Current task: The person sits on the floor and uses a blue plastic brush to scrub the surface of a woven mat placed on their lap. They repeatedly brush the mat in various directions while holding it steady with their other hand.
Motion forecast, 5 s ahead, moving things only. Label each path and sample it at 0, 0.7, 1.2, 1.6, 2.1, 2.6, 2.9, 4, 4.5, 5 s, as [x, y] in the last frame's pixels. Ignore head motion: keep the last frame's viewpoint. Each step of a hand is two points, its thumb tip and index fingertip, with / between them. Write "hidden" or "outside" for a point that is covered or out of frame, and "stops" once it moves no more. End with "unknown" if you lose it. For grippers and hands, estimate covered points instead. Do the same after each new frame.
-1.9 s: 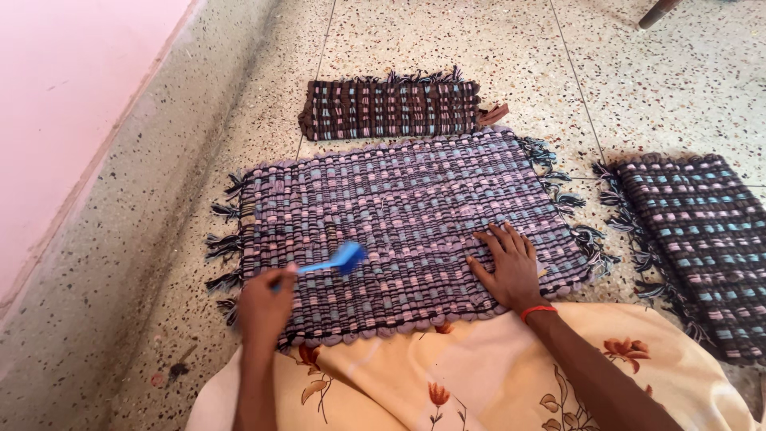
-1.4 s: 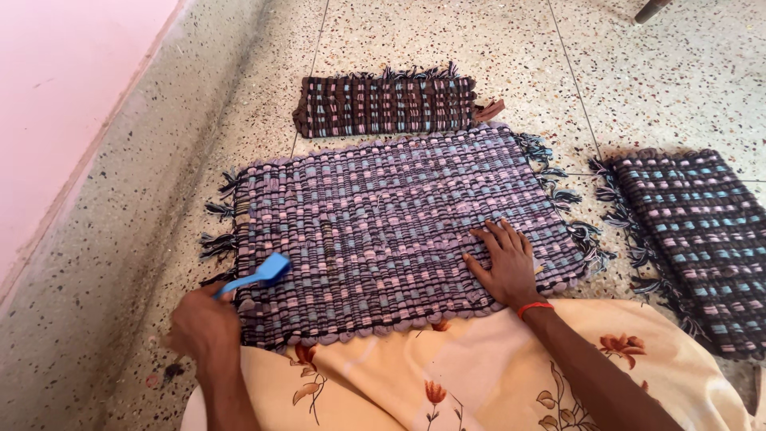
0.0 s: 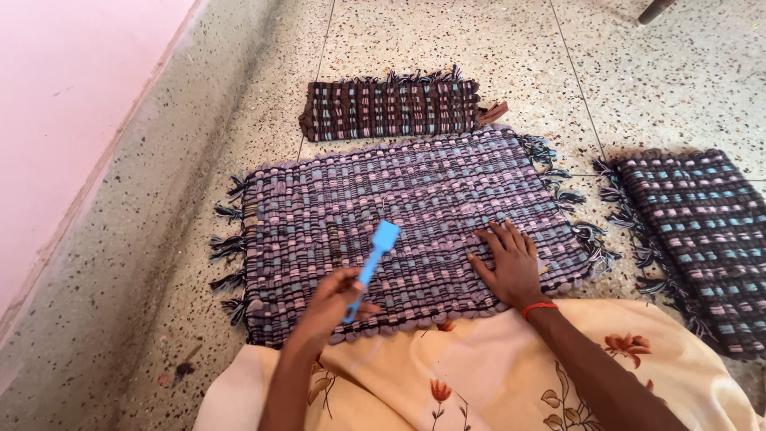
blue plastic brush: [372, 263] [403, 276] [414, 283] [458, 277] [442, 274] [416, 282] [466, 257] [427, 278] [399, 288] [453, 265]
left hand: [361, 287]/[368, 278] [388, 309]/[387, 304] [337, 315]/[288, 284] [322, 321]/[270, 286] [280, 341]/[271, 280] [272, 341]/[267, 275] stops
right hand: [471, 258]/[480, 233] [412, 293]/[402, 296] [424, 312]/[416, 306] [458, 301]/[457, 294] [452, 296]/[452, 289] [424, 311]/[419, 311] [468, 284]/[469, 286] [442, 294]/[447, 307] [412, 311]/[416, 323] [459, 284]/[462, 291]

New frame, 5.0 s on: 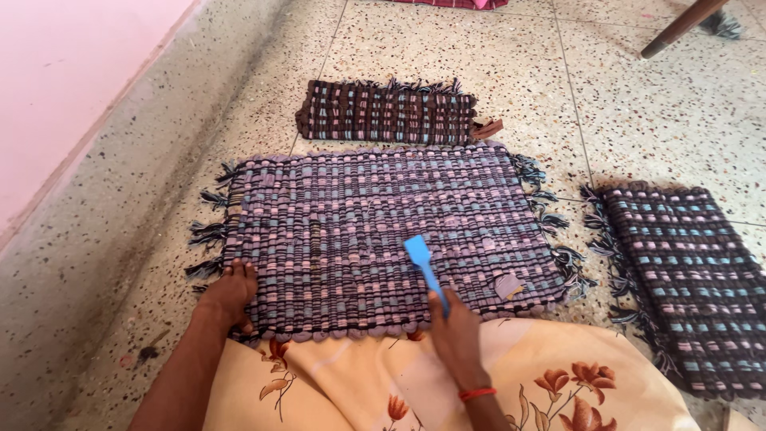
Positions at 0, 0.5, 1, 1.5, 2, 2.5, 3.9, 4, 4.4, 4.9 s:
blue plastic brush: [429, 273] [456, 269] [421, 275] [391, 283] [386, 284] [428, 262] [398, 281] [408, 279] [413, 274] [483, 266]
left hand: [247, 334]/[248, 264] [243, 337]/[254, 273] [245, 337]/[253, 266] [244, 335]/[252, 267] [244, 337]/[253, 266] [244, 337]/[253, 267] [243, 301]/[255, 266] [242, 307]/[254, 267] [239, 307]/[254, 268] [246, 303]/[255, 267]
right hand: [432, 292]/[436, 299] [456, 288]/[464, 292] [430, 292]/[435, 301] [402, 304]/[406, 312] [396, 307]/[397, 315] [430, 290]/[427, 299] [408, 302]/[407, 314] [420, 296]/[416, 306] [423, 295]/[425, 305] [500, 283]/[511, 285]

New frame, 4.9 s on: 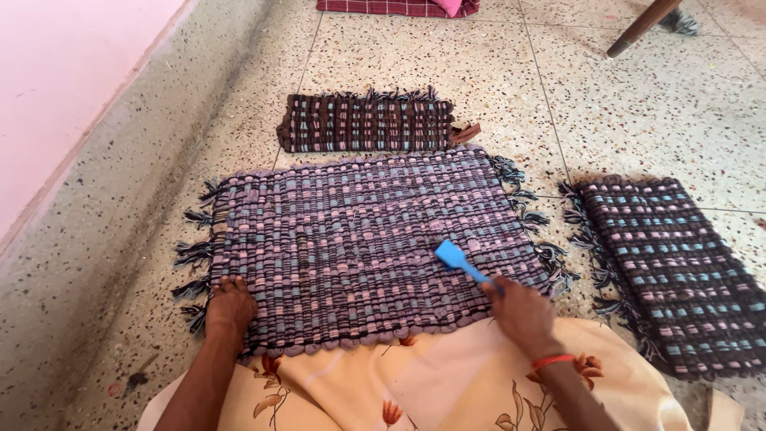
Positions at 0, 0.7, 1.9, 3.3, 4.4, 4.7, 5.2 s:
blue plastic brush: [468, 268] [481, 259] [459, 256] [485, 240] [471, 248] [513, 233] [510, 238]
left hand: [233, 321]/[241, 284] [231, 328]/[241, 282] [232, 313]/[240, 284] [234, 347]/[238, 277] [290, 293]/[287, 248] [280, 288]/[292, 245] [282, 300]/[292, 248]
right hand: [485, 283]/[496, 285] [498, 276]/[504, 284] [475, 277]/[478, 278] [500, 259]/[504, 259] [492, 264]/[489, 272] [519, 253]/[522, 263] [515, 257]/[519, 267]

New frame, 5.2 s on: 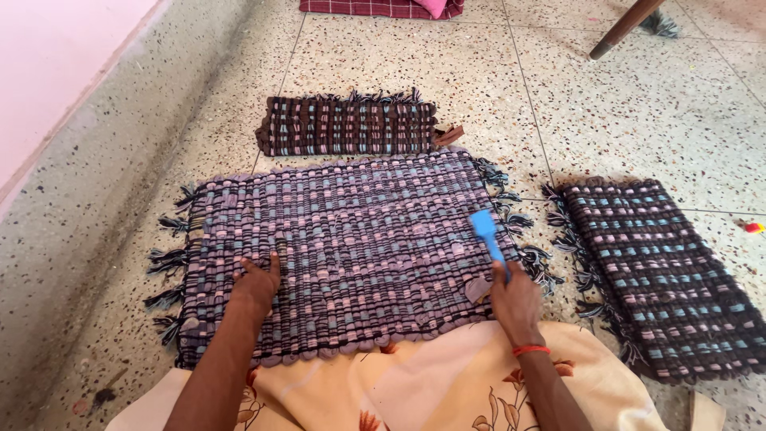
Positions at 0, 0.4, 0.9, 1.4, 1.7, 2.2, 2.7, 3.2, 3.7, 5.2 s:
blue plastic brush: [492, 244] [456, 252] [444, 263] [380, 270] [377, 259] [360, 261] [323, 272] [325, 269] [254, 275] [267, 275]
left hand: [261, 308]/[272, 255] [267, 312]/[273, 253] [267, 312]/[240, 266] [271, 312]/[243, 270] [268, 315]/[249, 279] [269, 315]/[241, 269] [267, 311]/[265, 271] [319, 283]/[322, 283] [262, 273]/[253, 278] [260, 281]/[255, 288]
right hand: [497, 264]/[501, 273] [473, 267]/[474, 279] [455, 280]/[455, 301] [375, 292]/[368, 309] [380, 280]/[371, 302] [363, 281]/[356, 303] [330, 297]/[329, 318] [358, 285]/[360, 281] [378, 279]/[390, 253] [379, 278]/[394, 255]

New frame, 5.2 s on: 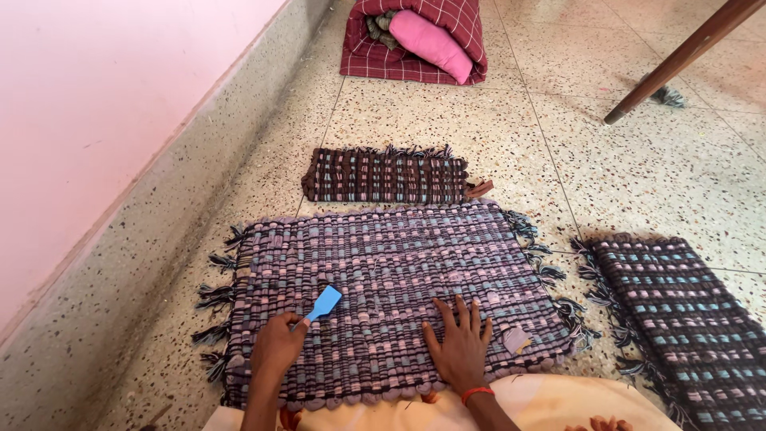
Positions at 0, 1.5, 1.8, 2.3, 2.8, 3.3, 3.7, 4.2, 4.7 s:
blue plastic brush: [312, 316] [241, 308] [365, 306] [278, 299] [367, 310] [269, 284] [339, 294] [297, 279] [230, 298]
left hand: [306, 322]/[300, 329] [243, 325]/[236, 315] [354, 320]/[354, 302] [268, 307]/[263, 306] [365, 323]/[355, 342] [269, 299]/[275, 307] [323, 314]/[333, 316] [296, 298]/[303, 295] [234, 305]/[245, 311]

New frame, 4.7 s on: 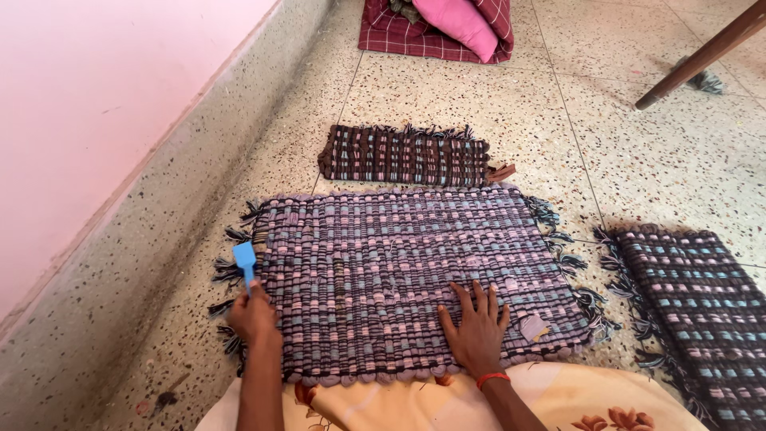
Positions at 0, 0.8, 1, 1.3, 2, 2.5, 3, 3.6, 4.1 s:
blue plastic brush: [249, 274] [257, 266] [321, 256] [327, 259] [352, 250] [246, 252] [230, 261] [309, 242] [289, 238]
left hand: [253, 281]/[264, 288] [257, 280]/[269, 283] [318, 277]/[324, 272] [311, 274]/[316, 278] [343, 277]/[350, 268] [263, 270]/[270, 264] [235, 281]/[246, 282] [290, 263]/[298, 274] [287, 262]/[298, 267]

